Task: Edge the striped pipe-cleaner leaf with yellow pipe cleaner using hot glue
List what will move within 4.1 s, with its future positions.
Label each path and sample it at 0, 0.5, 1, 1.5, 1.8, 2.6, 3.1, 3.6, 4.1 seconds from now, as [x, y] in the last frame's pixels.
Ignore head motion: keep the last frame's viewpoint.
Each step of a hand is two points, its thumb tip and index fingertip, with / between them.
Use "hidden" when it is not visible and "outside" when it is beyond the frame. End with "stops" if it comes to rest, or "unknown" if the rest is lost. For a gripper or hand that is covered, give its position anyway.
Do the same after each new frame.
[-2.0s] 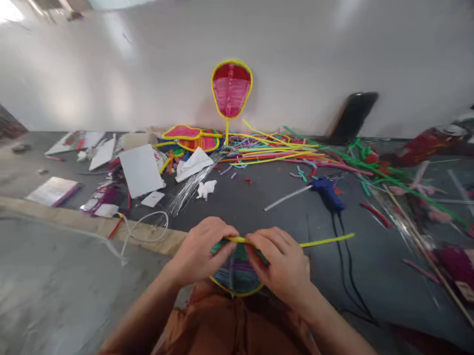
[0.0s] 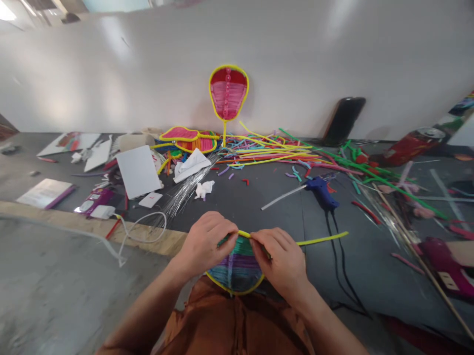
striped teal and purple pipe-cleaner leaf: [235, 264] [233, 270] [229, 275] [229, 273] [228, 273] [223, 274] [226, 271] [231, 274] [226, 273]
yellow pipe cleaner: [300, 243] [297, 251] [299, 254] [309, 256] [305, 258] [288, 251] [297, 256] [308, 257] [310, 275]
left hand: [235, 231]/[236, 236] [234, 233]/[234, 241] [236, 240]/[241, 234] [232, 242]/[239, 224] [228, 238]/[234, 232] [225, 236]/[232, 237] [234, 237]/[239, 236] [249, 244]/[253, 240] [231, 236]/[237, 239]
right hand: [254, 240]/[249, 238] [252, 244]/[246, 243] [252, 244]/[246, 242] [263, 249]/[258, 239] [255, 247]/[250, 237] [238, 238]/[233, 240] [247, 253]/[250, 234] [259, 252]/[255, 240] [253, 256]/[249, 244]

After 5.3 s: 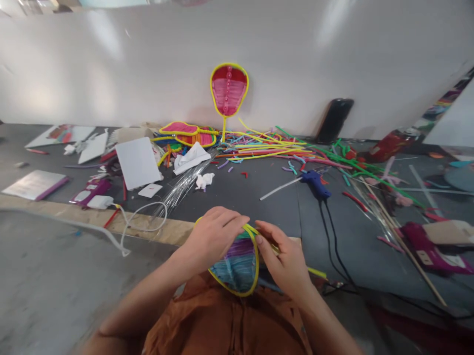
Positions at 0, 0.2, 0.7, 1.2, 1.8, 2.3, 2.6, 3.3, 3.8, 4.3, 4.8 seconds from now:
striped teal and purple pipe-cleaner leaf: [233, 258] [233, 257] [234, 258] [233, 255] [235, 254] [249, 254] [254, 253] [265, 248] [265, 238] [261, 237] [260, 236]
yellow pipe cleaner: [277, 249] [277, 251] [268, 254] [270, 252] [273, 242] [282, 237] [289, 236] [308, 273] [307, 252] [301, 238] [299, 234]
blue hot glue gun: [315, 183] [315, 183] [315, 183] [315, 183] [315, 183] [315, 183] [315, 183] [315, 183] [315, 183] [311, 178] [359, 156]
left hand: [240, 229]/[249, 223] [237, 226]/[247, 221] [241, 227]/[246, 228] [234, 225]/[240, 214] [228, 216]/[235, 218] [248, 222]/[257, 205] [250, 219]/[257, 215] [267, 216]/[272, 218] [271, 208]/[274, 212] stops
right hand: [258, 237]/[253, 224] [263, 241]/[257, 233] [255, 241]/[250, 235] [259, 242]/[252, 237] [265, 238]/[261, 227] [267, 223]/[256, 220] [273, 222]/[263, 222] [286, 220]/[276, 221] [288, 209]/[279, 208] [312, 191]/[318, 180] [343, 168]/[349, 166]

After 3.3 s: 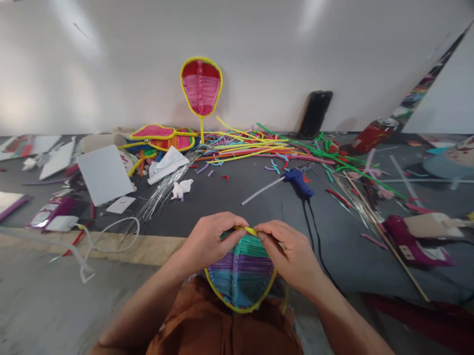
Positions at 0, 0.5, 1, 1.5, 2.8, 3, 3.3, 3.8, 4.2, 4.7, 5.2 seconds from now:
striped teal and purple pipe-cleaner leaf: [240, 268] [240, 256] [237, 254] [235, 253] [236, 250] [236, 250] [236, 250] [237, 248] [237, 247] [235, 250] [232, 250]
yellow pipe cleaner: [286, 294] [286, 267] [281, 250] [278, 246] [280, 246] [280, 245] [280, 245] [280, 245] [280, 242] [274, 253] [274, 253]
blue hot glue gun: [298, 182] [298, 182] [294, 179] [338, 156] [290, 211] [288, 212] [288, 213] [290, 211] [294, 197] [313, 180] [318, 182]
left hand: [243, 230]/[249, 231] [247, 220]/[252, 223] [246, 218]/[250, 223] [245, 221]/[249, 224] [244, 217]/[249, 217] [244, 217]/[250, 216] [244, 217]/[250, 215] [244, 217]/[249, 215] [245, 216]/[248, 216] [240, 221]/[247, 213] [237, 226]/[241, 225]
right hand: [262, 234]/[252, 235] [266, 219]/[257, 219] [296, 192]/[301, 180] [322, 169]/[328, 165] [297, 217]/[272, 193] [294, 220]/[272, 195] [293, 220]/[273, 198] [299, 215]/[278, 210] [281, 213]/[283, 192] [300, 185]/[307, 168] [280, 203]/[284, 202]

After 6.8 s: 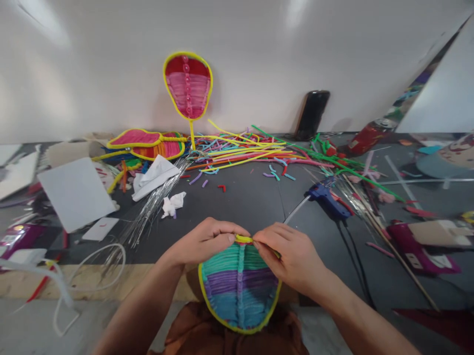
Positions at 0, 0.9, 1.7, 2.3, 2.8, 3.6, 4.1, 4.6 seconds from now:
yellow pipe cleaner: [247, 240] [254, 242] [253, 233] [258, 232] [255, 242] [252, 240] [306, 261] [308, 264]
blue hot glue gun: [328, 200] [328, 200] [328, 200] [328, 200] [328, 200] [328, 200] [322, 194] [364, 182]
left hand: [237, 240]/[250, 239] [247, 248]/[251, 240] [246, 232]/[248, 237] [247, 253]/[250, 239] [246, 245]/[248, 244] stops
right hand: [258, 242]/[253, 245] [266, 243]/[259, 245] [265, 235]/[258, 239] [272, 236]/[264, 237] [266, 244]/[257, 246] [262, 249]/[254, 244] [322, 202]/[325, 189] [341, 186]/[338, 184]

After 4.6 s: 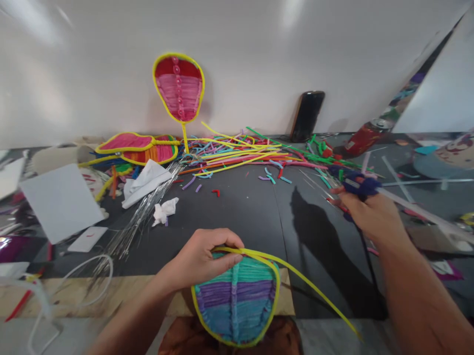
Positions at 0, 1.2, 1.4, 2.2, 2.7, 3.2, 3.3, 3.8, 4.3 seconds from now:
yellow pipe cleaner: [304, 277] [301, 279] [301, 279] [302, 280] [302, 281] [303, 281] [303, 281] [305, 280] [312, 283]
blue hot glue gun: [361, 187] [291, 244] [295, 241] [294, 245] [292, 246] [297, 246] [297, 246] [296, 250] [331, 234]
right hand: [337, 191]/[335, 189] [286, 261]/[274, 229] [298, 259]/[282, 234] [295, 262]/[281, 236] [294, 262]/[283, 242] [300, 262]/[288, 242] [305, 260]/[288, 241] [298, 265]/[287, 246] [315, 244]/[309, 222]

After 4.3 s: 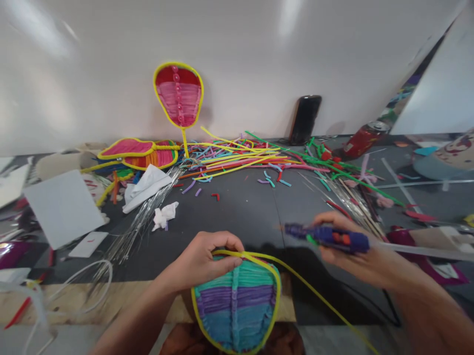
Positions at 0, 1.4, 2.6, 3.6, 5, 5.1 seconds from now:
striped teal and purple pipe-cleaner leaf: [236, 301] [238, 294] [236, 299] [235, 303] [232, 310] [232, 310]
yellow pipe cleaner: [311, 287] [250, 254] [244, 255] [240, 254] [325, 315] [325, 315]
blue hot glue gun: [330, 237] [324, 201] stops
left hand: [239, 259]/[241, 257] [239, 261]/[242, 247] [239, 257]/[239, 258] [234, 254]/[234, 264] [233, 264]/[235, 265] [229, 267]/[237, 251]
right hand: [314, 247]/[308, 225] [254, 255]/[245, 259] [253, 260]/[242, 257] [249, 266]/[239, 262] stops

